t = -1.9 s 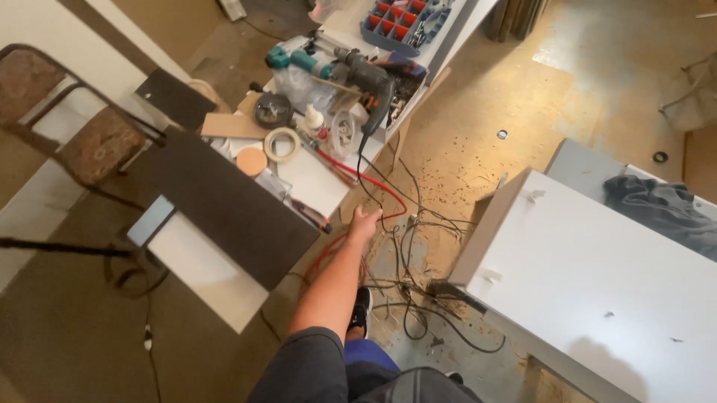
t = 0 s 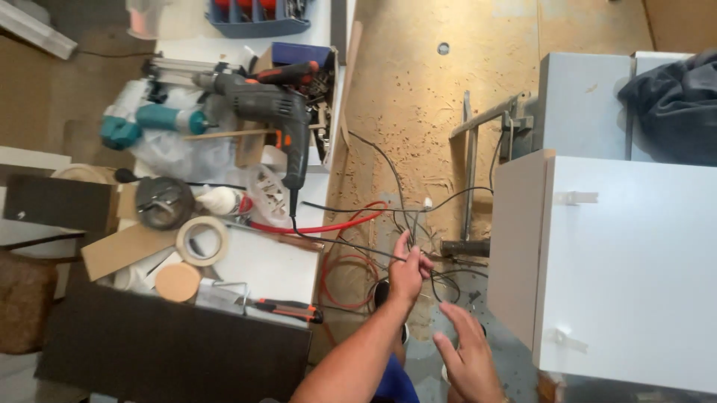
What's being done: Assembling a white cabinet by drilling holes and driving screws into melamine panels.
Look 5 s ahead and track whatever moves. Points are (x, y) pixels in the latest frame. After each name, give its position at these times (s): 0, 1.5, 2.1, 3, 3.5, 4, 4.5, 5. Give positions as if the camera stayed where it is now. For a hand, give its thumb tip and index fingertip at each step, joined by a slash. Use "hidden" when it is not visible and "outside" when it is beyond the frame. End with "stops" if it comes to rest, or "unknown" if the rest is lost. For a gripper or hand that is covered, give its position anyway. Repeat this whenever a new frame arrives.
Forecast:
black extension cord with white socket: (427, 204) (393, 381) outside outside outside outside outside outside
left hand: (416, 248)/(412, 233) outside outside outside outside outside outside outside
right hand: (435, 323)/(439, 295) outside outside outside outside outside outside outside

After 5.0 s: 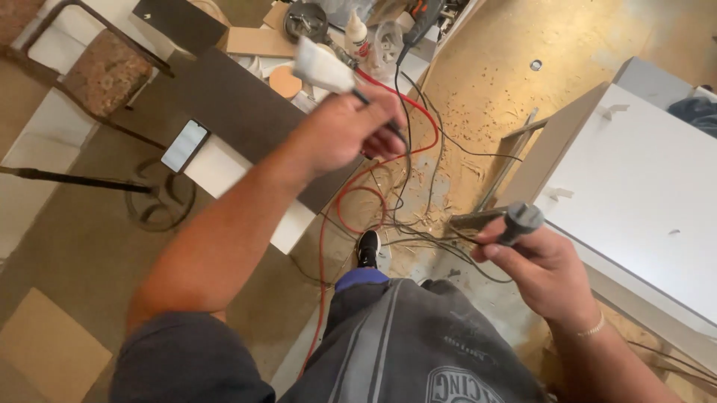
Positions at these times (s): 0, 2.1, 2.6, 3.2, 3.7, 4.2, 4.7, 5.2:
black extension cord with white socket: (323, 67) hidden (113, 324) (125, 258) (162, 237) (111, 226) (34, 214) outside
extension cord with black-and-white socket: (181, 270) (181, 270) (181, 270) (181, 270) (186, 253) (98, 250) (57, 289) outside
black fan plug and cord: (179, 260) (179, 260) (179, 260) (179, 260) (182, 248) (104, 243) (34, 238) outside
left hand: (393, 99)/(405, 128) (223, 375)/(229, 374) (114, 369)/(123, 370) (142, 273)/(142, 277) (185, 254)/(185, 256) (100, 245)/(102, 247) (39, 274)/(55, 269) outside

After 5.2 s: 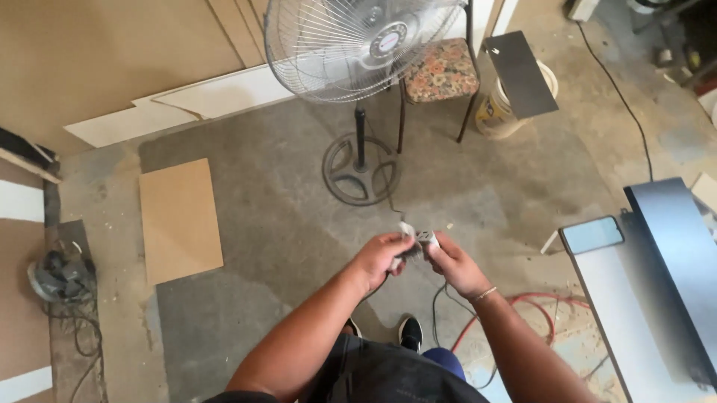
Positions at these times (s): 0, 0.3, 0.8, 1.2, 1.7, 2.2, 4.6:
black extension cord with white socket: (426, 240) (428, 259) (404, 259) (396, 258) (384, 249) (360, 237) hidden
extension cord with black-and-white socket: (397, 264) (395, 265) hidden hidden hidden (343, 246) (492, 355)
black fan plug and cord: (410, 238) (408, 247) (388, 244) (374, 242) (367, 240) (352, 229) hidden
left hand: (416, 240)/(412, 246) (415, 236)/(407, 248) (394, 239)/(387, 250) (380, 239)/(373, 248) (373, 240)/(368, 251) (344, 230)/(345, 235) (504, 372)/(500, 365)
right hand: (428, 244)/(421, 245) (420, 274)/(427, 256) (408, 261)/(404, 251) (409, 248)/(391, 263) (399, 240)/(387, 254) (348, 243)/(352, 230) outside

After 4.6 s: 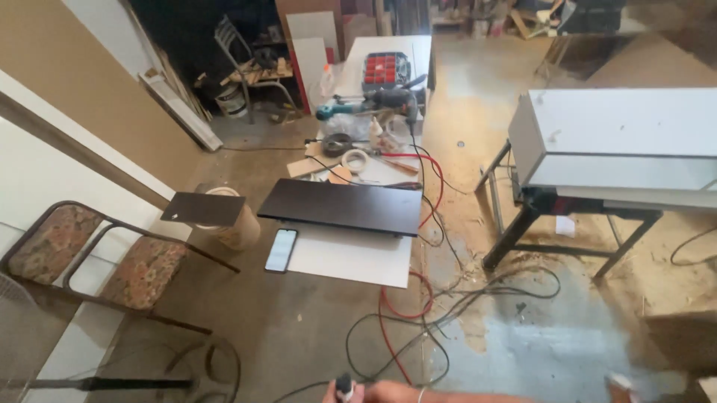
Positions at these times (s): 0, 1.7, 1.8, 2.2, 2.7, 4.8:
extension cord with black-and-white socket: (344, 387) hidden (426, 314) (412, 288) (448, 267) hidden
right hand: outside (310, 166)/(304, 163) (310, 171)/(305, 163) (340, 118)/(337, 115) (478, 221)/(459, 220) (393, 113)/(407, 111)

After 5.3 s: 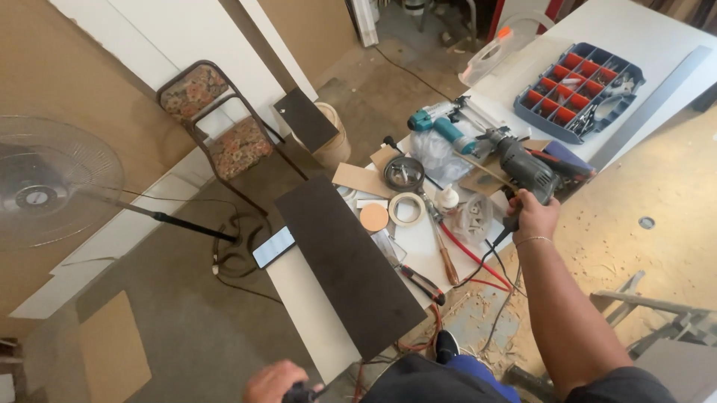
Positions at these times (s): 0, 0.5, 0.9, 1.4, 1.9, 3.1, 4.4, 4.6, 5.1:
dark grey corded drill: (529, 171) (574, 182) outside outside outside outside outside outside outside
extension cord with black-and-white socket: (296, 394) (340, 217) (383, 254) (396, 270) hidden hidden hidden (438, 340) (438, 340)
left hand: (313, 391)/(307, 385) (366, 234)/(352, 219) (391, 269)/(388, 257) (401, 282)/(396, 264) (407, 299)/(400, 280) outside outside outside outside
right hand: (521, 191)/(534, 195) (560, 225)/(576, 225) outside outside outside outside outside outside outside

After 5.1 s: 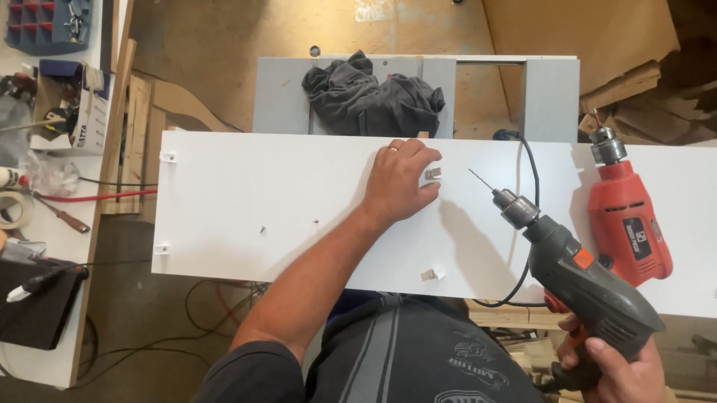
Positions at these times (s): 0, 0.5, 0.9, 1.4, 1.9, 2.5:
dark grey corded drill: (588, 289) (509, 218) (494, 198) (507, 213) (530, 220) (587, 243)
small white plastic bracket: (432, 174) (401, 206) (375, 229) (377, 361) (377, 313) (419, 174)
left hand: (434, 183)/(436, 164) (405, 206)/(403, 210) (377, 231)/(379, 230) (380, 352)/(390, 355) (375, 318)/(387, 306) (419, 178)/(423, 170)
right hand: (592, 341)/(587, 306) (524, 256)/(515, 239) (500, 236)/(486, 233) (510, 250)/(492, 249) (532, 265)/(509, 256) (587, 300)/(590, 255)

